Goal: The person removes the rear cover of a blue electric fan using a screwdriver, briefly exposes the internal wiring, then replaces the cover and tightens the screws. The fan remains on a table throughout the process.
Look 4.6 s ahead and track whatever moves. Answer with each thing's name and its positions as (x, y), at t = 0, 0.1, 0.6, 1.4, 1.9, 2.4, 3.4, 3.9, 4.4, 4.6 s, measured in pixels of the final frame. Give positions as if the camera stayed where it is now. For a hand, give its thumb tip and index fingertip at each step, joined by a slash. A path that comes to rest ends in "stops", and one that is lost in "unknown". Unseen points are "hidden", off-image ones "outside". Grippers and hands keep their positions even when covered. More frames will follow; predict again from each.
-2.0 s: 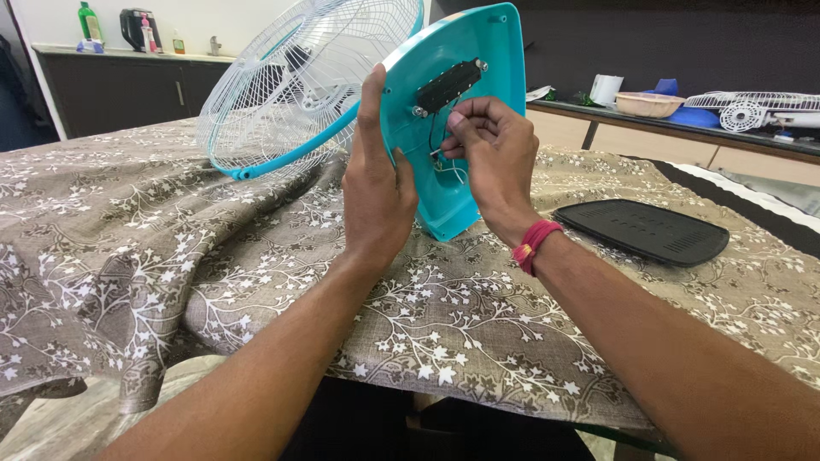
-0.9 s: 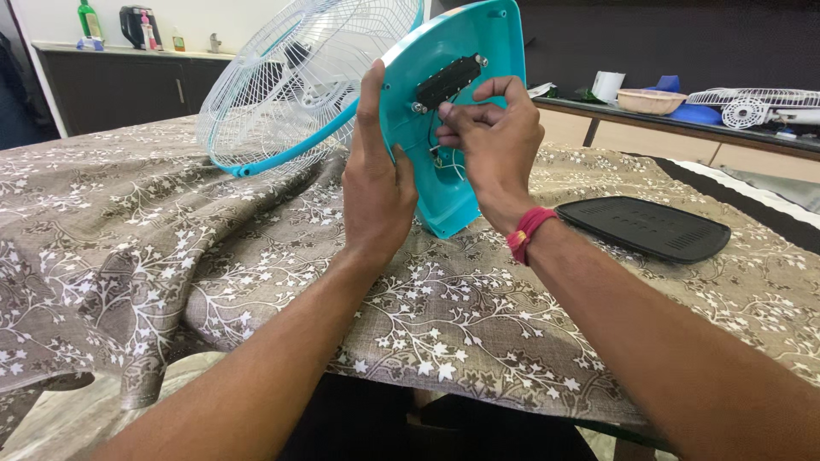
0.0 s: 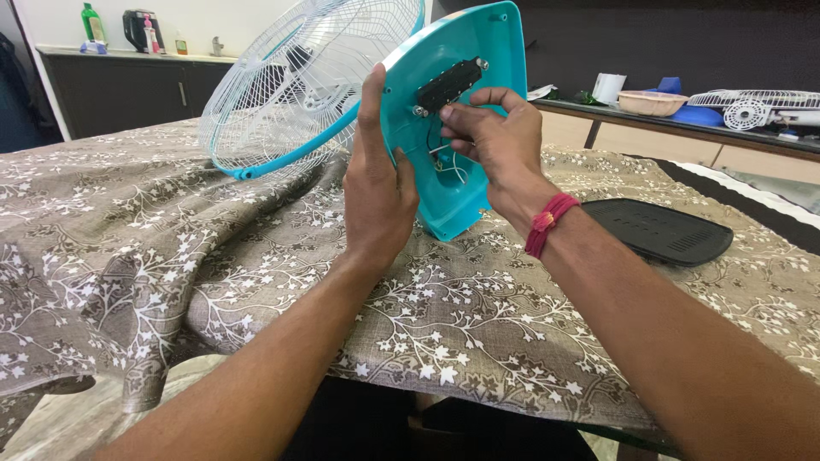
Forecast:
right hand: (447, 113)/(471, 100) (447, 112)/(475, 97) (447, 109)/(472, 93) (449, 109)/(478, 101) (458, 101)/(481, 102) (551, 124)/(546, 119) (473, 189)/(467, 196) (463, 193)/(467, 199) (591, 169)/(579, 197) (621, 216)/(628, 228)

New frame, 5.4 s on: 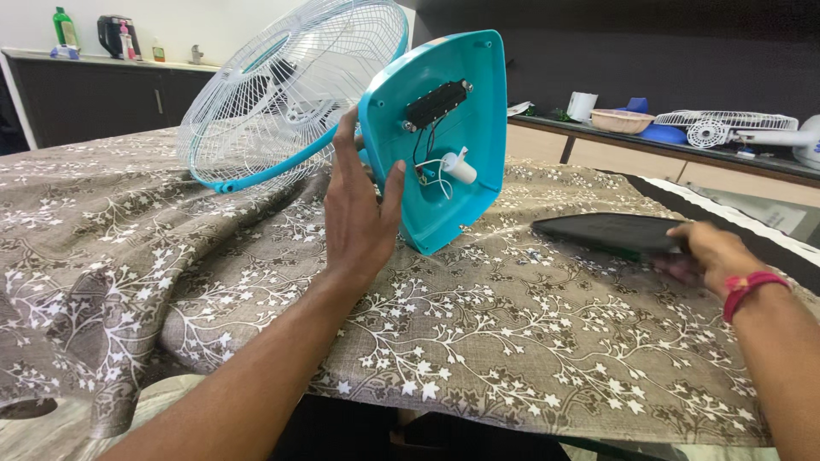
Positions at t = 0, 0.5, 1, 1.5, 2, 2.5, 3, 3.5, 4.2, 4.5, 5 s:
black plastic base cover: (618, 234) (576, 164) (485, 147) (515, 183) (504, 163) (449, 138) (438, 145) (452, 150) (481, 118) (484, 126) (450, 152)
left hand: (399, 161)/(350, 107) (397, 166)/(348, 114) (397, 165)/(365, 124) (398, 168)/(371, 137) (400, 163)/(369, 131) (386, 160)/(375, 133) (383, 156)/(374, 131) (394, 160)/(380, 147) (438, 174)/(395, 130) (438, 148)/(412, 116) (425, 68)/(413, 47)
right hand: (674, 228)/(669, 236) (608, 163)/(607, 187) (461, 210)/(491, 229) (524, 144)/(554, 126) (519, 136)/(542, 103) (478, 114)/(512, 89) (464, 116)/(508, 97) (508, 100)/(504, 101) (522, 177)/(484, 184) (484, 201)/(452, 205) (489, 137)/(530, 100)

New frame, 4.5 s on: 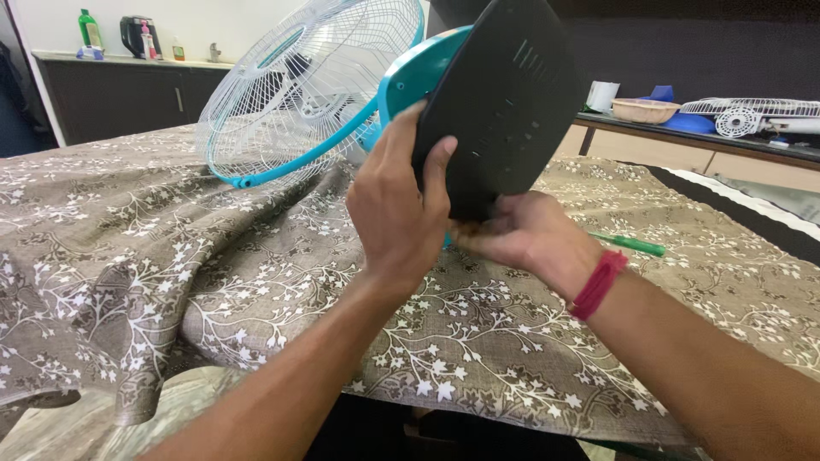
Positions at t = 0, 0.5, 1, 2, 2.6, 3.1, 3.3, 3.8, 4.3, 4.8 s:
black plastic base cover: (502, 109) (461, 139) (474, 132) (469, 118) (468, 119) (468, 126) (470, 126) (468, 133) (463, 131) (460, 117)
left hand: (450, 137)/(423, 104) (436, 55)/(424, 32) (452, 55)/(441, 34) (443, 59)/(416, 92) (452, 102)/(392, 88) (401, 60)/(409, 83) (407, 51)/(413, 89) (455, 70)/(423, 91) (460, 131)/(403, 82) (447, 174)/(413, 171)
right hand: (495, 193)/(463, 197) (502, 126)/(544, 87) (509, 84)/(533, 63) (519, 58)/(525, 39) (513, 48)/(528, 4) (484, 74)/(497, 9) (486, 75)/(495, 23) (498, 53)/(510, 29) (499, 47)/(503, 39) (490, 115)/(487, 50)

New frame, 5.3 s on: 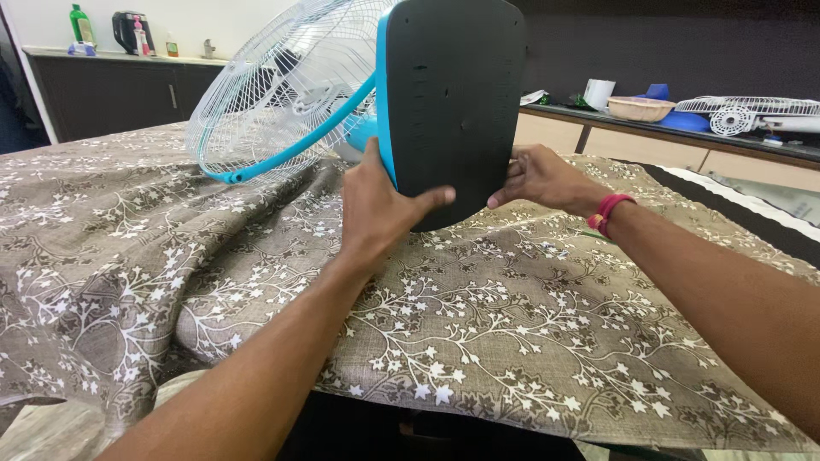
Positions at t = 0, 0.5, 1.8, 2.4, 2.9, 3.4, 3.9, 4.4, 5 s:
black plastic base cover: (454, 110) (464, 139) (462, 139) (462, 138) (466, 138) (461, 144) (460, 146) (460, 148) (466, 145)
small silver screw: hidden hidden hidden (470, 251) (453, 173) (430, 68) hidden hidden hidden
left hand: (455, 197)/(402, 157) (440, 191)/(406, 168) (441, 189)/(397, 178) (441, 188)/(393, 173) (443, 185)/(391, 162) (440, 186)/(389, 122) (439, 186)/(388, 123) (442, 185)/(390, 137) (444, 182)/(391, 132)
right hand: (496, 204)/(483, 171) (499, 214)/(494, 183) (525, 247)/(524, 258) (480, 251)/(475, 245) (465, 206)/(457, 210) (438, 63)/(438, 63) (428, 48)/(440, 66) (439, 58)/(445, 77) (443, 55)/(436, 97)

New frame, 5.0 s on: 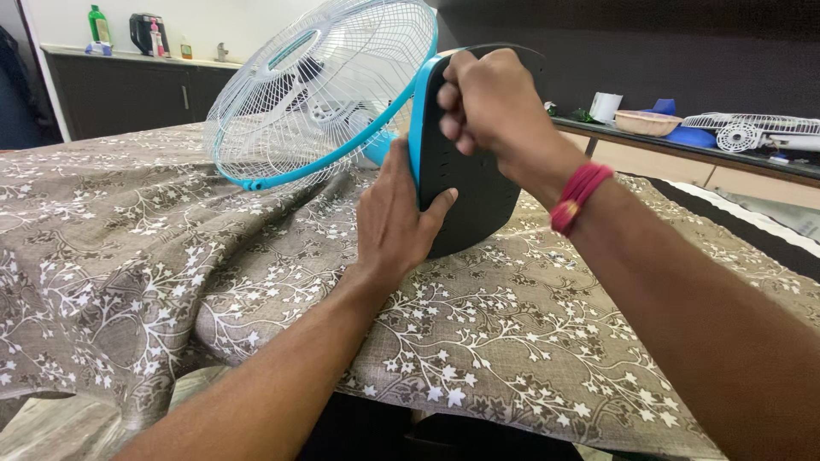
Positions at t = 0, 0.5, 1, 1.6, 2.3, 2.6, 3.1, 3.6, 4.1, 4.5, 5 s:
small silver screw: hidden hidden hidden hidden hidden (545, 89) (533, 66) stops
right hand: (457, 69)/(449, 108) (455, 74)/(455, 105) (445, 72)/(443, 98) (543, 157)/(540, 182) (545, 233)/(540, 234) (558, 93)/(552, 90) (546, 62)/(541, 61) (537, 68)/(539, 67) (550, 64)/(534, 83) (541, 68)/(550, 79) (551, 62)/(539, 84)

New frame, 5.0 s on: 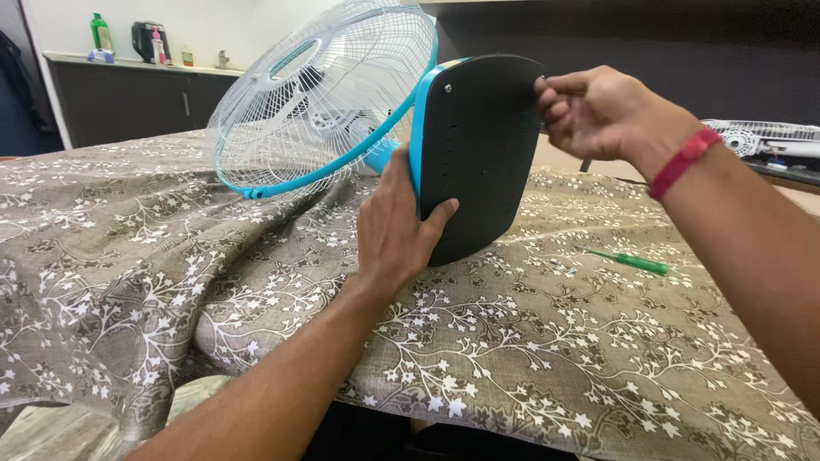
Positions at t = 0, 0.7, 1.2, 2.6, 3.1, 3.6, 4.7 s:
black plastic base cover: (480, 156) (486, 154) (485, 155) (504, 141) (505, 134) (505, 127) (505, 123)
small silver screw: hidden hidden (569, 271) (462, 244) hidden hidden hidden
left hand: (453, 204)/(408, 149) (450, 190)/(416, 153) (440, 216)/(425, 197) (472, 192)/(437, 230) (475, 185)/(440, 226) (477, 176)/(444, 214) (470, 176)/(448, 215)
right hand: (556, 71)/(544, 92) (553, 71)/(539, 99) (576, 270)/(576, 266) (477, 237)/(494, 229) (473, 234)/(488, 231) (471, 235)/(473, 224) (469, 241)/(478, 239)

